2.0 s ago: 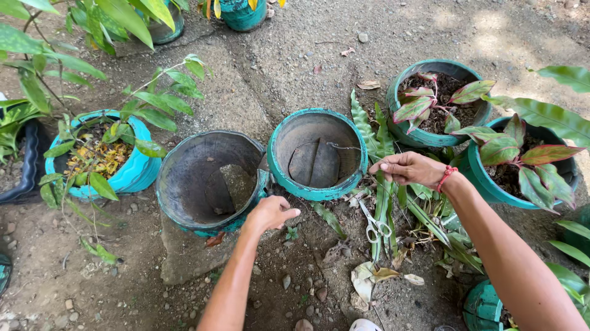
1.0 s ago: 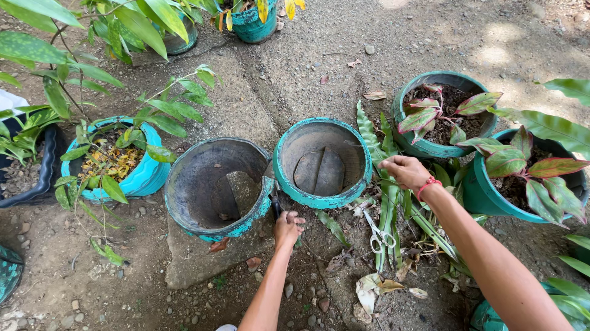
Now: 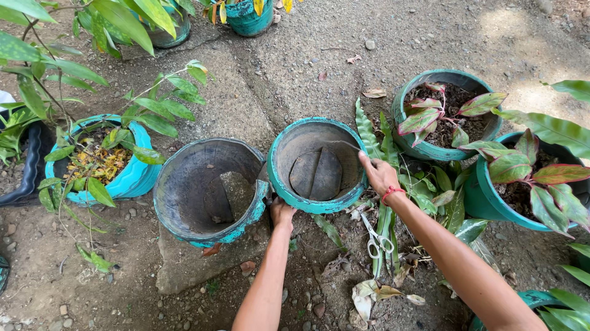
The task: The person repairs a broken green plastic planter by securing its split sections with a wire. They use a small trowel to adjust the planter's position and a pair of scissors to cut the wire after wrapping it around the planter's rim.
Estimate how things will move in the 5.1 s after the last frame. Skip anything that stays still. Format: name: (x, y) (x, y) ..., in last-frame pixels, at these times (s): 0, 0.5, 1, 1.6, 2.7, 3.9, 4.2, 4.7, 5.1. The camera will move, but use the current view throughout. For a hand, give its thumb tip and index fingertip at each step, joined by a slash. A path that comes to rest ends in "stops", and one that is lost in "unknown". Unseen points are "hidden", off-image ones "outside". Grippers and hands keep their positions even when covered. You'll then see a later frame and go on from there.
small empty green planter with split base: (318, 165) (325, 153) (329, 151) (327, 151) (332, 168) (320, 164) stops
thin metal wire: (347, 143) (354, 129) (356, 124) (356, 122) (370, 133) (342, 131) (329, 143) (323, 140) (317, 136)
left hand: (289, 197)/(289, 193) (282, 190)/(288, 187) (289, 203)/(290, 200) (274, 163)/(279, 168) (274, 142)/(281, 140) (278, 128)/(281, 127) (288, 138)/(286, 137) (278, 137)/(279, 126) (276, 138)/(278, 136)
right hand: (363, 155)/(373, 161) (367, 140)/(378, 158) (369, 135)/(380, 156) (368, 134)/(378, 154) (391, 126)/(376, 140) (349, 138)/(355, 146) (338, 148)/(349, 153) (334, 145)/(337, 150) (324, 142)/(327, 145)

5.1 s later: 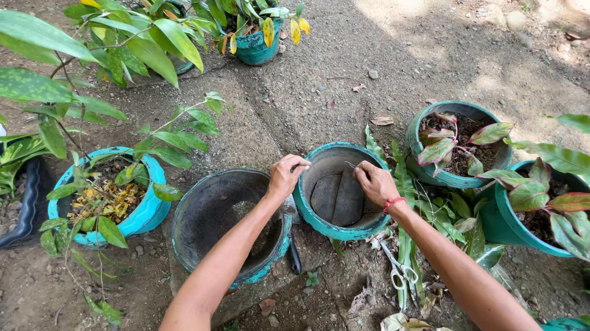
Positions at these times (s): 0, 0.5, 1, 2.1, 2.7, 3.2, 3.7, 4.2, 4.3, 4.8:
thin metal wire: (349, 165) (338, 167) (336, 170) (331, 171) (337, 171) (334, 172) (349, 174) (348, 176) stops
left hand: (308, 167)/(309, 164) (308, 169)/(311, 168) (311, 167)/(313, 167) (313, 170)/(314, 165) (338, 175)/(321, 178) (333, 170)/(320, 173) (327, 166)/(321, 171) stops
right hand: (357, 171)/(358, 174) (346, 172)/(349, 174) (347, 175)/(348, 172) (343, 169)/(345, 169) (337, 177)/(339, 173) (339, 177)/(341, 174) (374, 183)/(374, 183) (373, 180)/(375, 186) (372, 181)/(380, 182) (362, 179)/(389, 163)

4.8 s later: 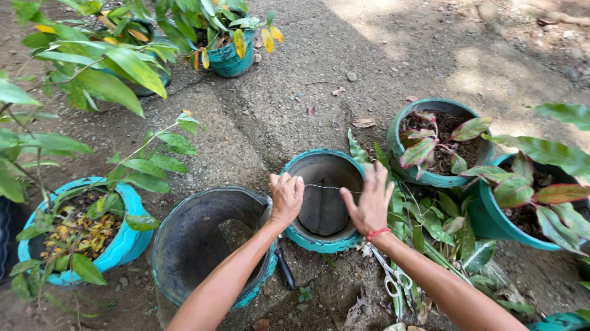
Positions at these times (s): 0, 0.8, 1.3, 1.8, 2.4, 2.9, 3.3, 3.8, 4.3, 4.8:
thin metal wire: (323, 187) (318, 187) (317, 197) (317, 196) (331, 195) (337, 182) (342, 185) (339, 181) (342, 178) (348, 175)
left hand: (302, 181)/(298, 187) (302, 181)/(298, 190) (296, 177)/(297, 194) (293, 179)/(294, 186) (323, 193)/(320, 197) (335, 171)/(330, 164) (344, 169)/(342, 169) (342, 169)/(341, 167) (337, 171)/(342, 173) (339, 174)/(350, 184)
right hand: (340, 190)/(365, 172) (339, 192)/(336, 195) (336, 201)/(337, 200) (338, 199)/(340, 199) (340, 199)/(342, 197) (344, 190)/(346, 189) (343, 189)/(346, 188) (345, 189)/(343, 184) (345, 186)/(346, 182) (353, 192)/(346, 183)

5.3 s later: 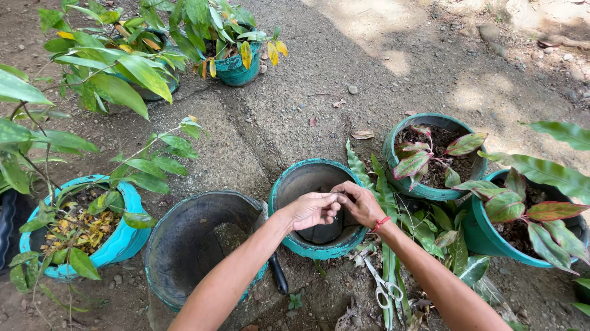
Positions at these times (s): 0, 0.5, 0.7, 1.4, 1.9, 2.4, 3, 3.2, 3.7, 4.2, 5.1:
thin metal wire: (337, 195) (333, 196) (331, 193) (327, 191) (326, 198) (325, 198) (326, 207) (326, 201) (318, 204) (323, 199) (341, 193)
left hand: (334, 196)/(342, 202) (334, 207)/(335, 212) (322, 199)/(325, 199) (310, 193)/(313, 192) (315, 199)/(320, 202) (315, 197)/(314, 195) (318, 209)/(318, 216) (316, 202)/(319, 206) (314, 204)/(316, 206) (313, 193)/(318, 190) (320, 172)/(323, 174)
right hand: (340, 197)/(335, 192) (336, 192)/(338, 193) (334, 190)/(336, 191) (340, 195)/(335, 192) (332, 204)/(330, 199) (331, 205)/(330, 200) (332, 211)/(330, 207) (330, 209)/(331, 204) (324, 208)/(327, 206) (327, 207)/(329, 204) (357, 202)/(356, 196)

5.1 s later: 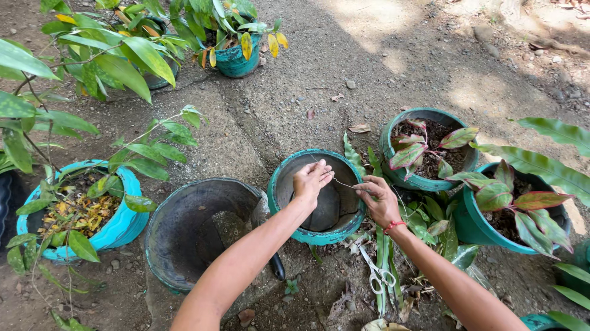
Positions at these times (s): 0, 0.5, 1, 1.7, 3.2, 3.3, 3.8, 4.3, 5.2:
thin metal wire: (342, 183) (345, 188) (314, 169) (311, 166) (289, 184) (293, 181) (309, 164) (291, 186) (305, 175)
left hand: (322, 162)/(325, 164) (328, 168)/(334, 169) (288, 174)/(287, 170) (274, 167)/(274, 169) (267, 179)/(264, 177) (266, 178)/(263, 177) (268, 177)/(265, 175) (274, 182)/(274, 178) (267, 183)/(266, 179)
right hand: (357, 192)/(357, 186) (358, 197)/(356, 192) (323, 174)/(322, 175) (321, 170)/(320, 172) (300, 182)/(300, 181) (306, 180)/(306, 178) (324, 166)/(318, 167) (301, 182)/(295, 181) (314, 177)/(308, 169)

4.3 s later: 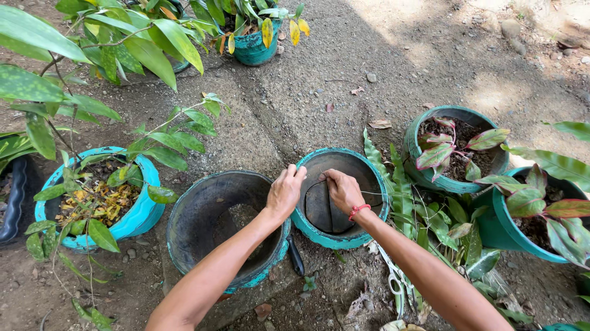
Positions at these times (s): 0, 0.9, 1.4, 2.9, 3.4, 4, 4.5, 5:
small empty green planter with split base: (338, 198) (338, 198) (338, 198) (355, 192) (346, 194) (329, 189) stops
thin metal wire: (319, 182) (335, 171) (364, 171) (360, 165) (367, 170) (388, 173) (334, 174) (323, 182)
left hand: (302, 177)/(302, 174) (294, 178)/(292, 174) (296, 173)/(294, 171) (335, 163)/(337, 160) (317, 161)/(317, 160) (283, 163)/(282, 161) (303, 179)/(302, 178) (308, 187)/(307, 185)
right hand: (329, 178)/(324, 177) (346, 175)/(340, 166) (377, 187)/(373, 184) (384, 174)/(376, 167) (387, 182)/(381, 173) (401, 185)/(395, 175) (353, 191)/(347, 183) (337, 193)/(335, 191)

